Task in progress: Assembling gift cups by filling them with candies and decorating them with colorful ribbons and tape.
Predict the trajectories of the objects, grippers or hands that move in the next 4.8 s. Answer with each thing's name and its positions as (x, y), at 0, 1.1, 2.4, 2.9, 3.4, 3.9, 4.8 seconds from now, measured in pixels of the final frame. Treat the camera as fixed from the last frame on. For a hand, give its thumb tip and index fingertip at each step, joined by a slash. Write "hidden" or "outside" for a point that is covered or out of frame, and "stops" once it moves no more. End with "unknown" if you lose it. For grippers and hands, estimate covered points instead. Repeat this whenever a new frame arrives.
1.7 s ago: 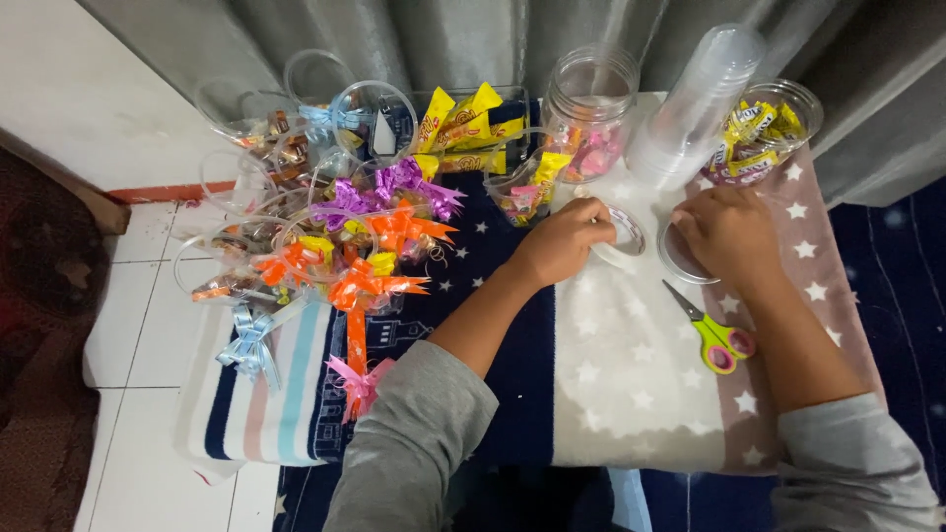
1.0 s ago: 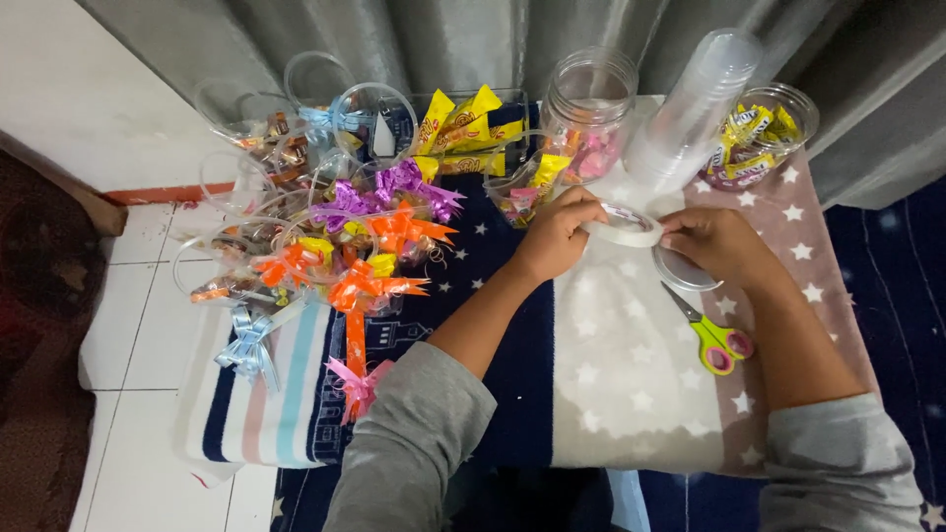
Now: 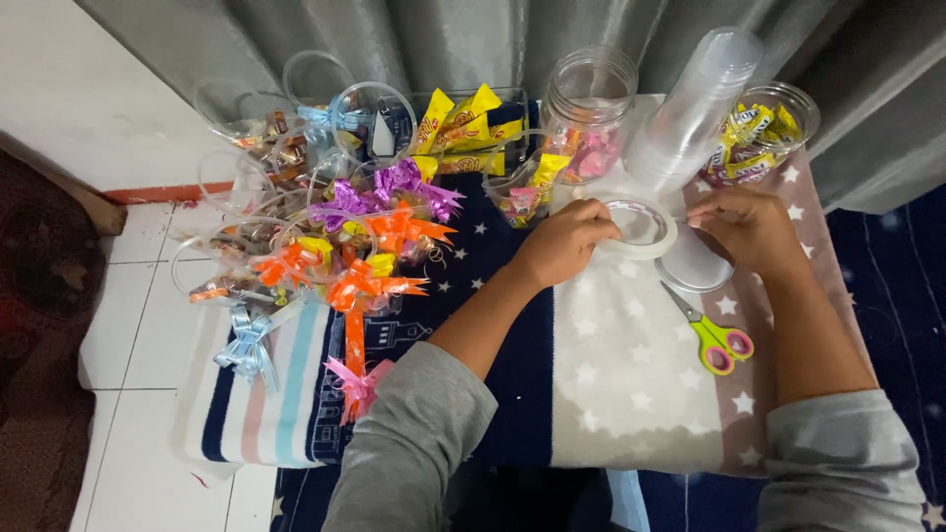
roll of clear tape: (636, 226) (628, 227) (615, 222) stops
left hand: (586, 237)/(614, 240) (616, 262)/(605, 242) (661, 268)/(665, 280) (653, 259)/(670, 264) (646, 256)/(666, 262) stops
right hand: (694, 220)/(689, 214) (704, 237)/(692, 229) (730, 266)/(717, 280) (745, 251)/(733, 241) (703, 251)/(700, 235) (675, 261)/(686, 235) (695, 253)/(699, 231)

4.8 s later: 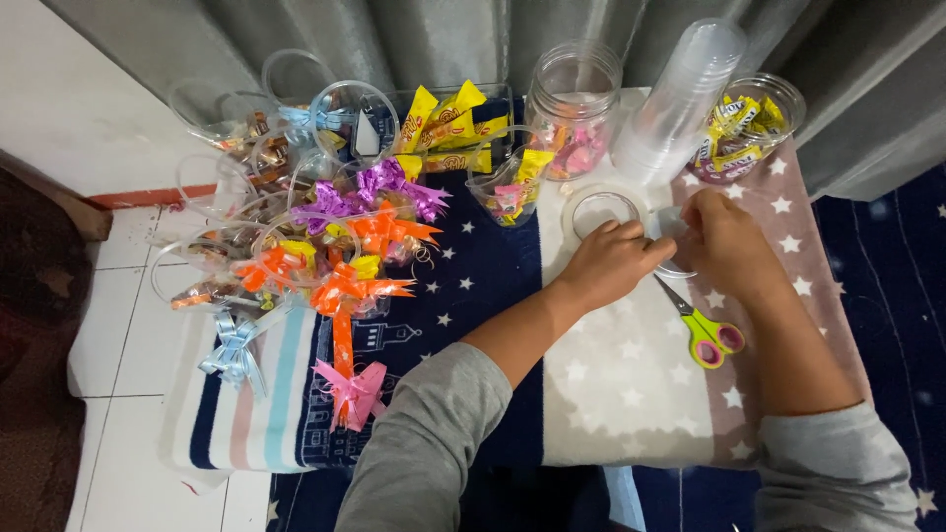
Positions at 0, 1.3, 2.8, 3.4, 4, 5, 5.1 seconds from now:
right hand: (684, 249)/(687, 226) (676, 253)/(693, 248) (682, 261)/(681, 219) (696, 248)/(696, 247) stops

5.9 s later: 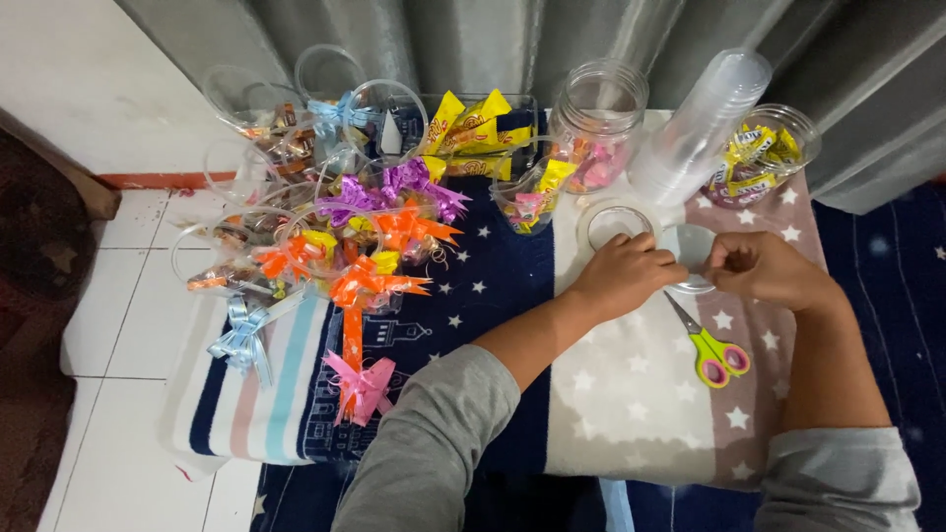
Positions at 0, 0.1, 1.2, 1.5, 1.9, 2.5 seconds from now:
left hand: (657, 270)/(671, 281) (658, 267)/(665, 278) (663, 250)/(665, 246) (664, 251)/(666, 241) (649, 225)/(649, 196) (519, 194)/(521, 158)
right hand: (712, 277)/(711, 280) (721, 277)/(723, 278) (708, 242)/(712, 219) (649, 260)/(659, 229) (703, 194)/(703, 198) (564, 147)/(584, 98)

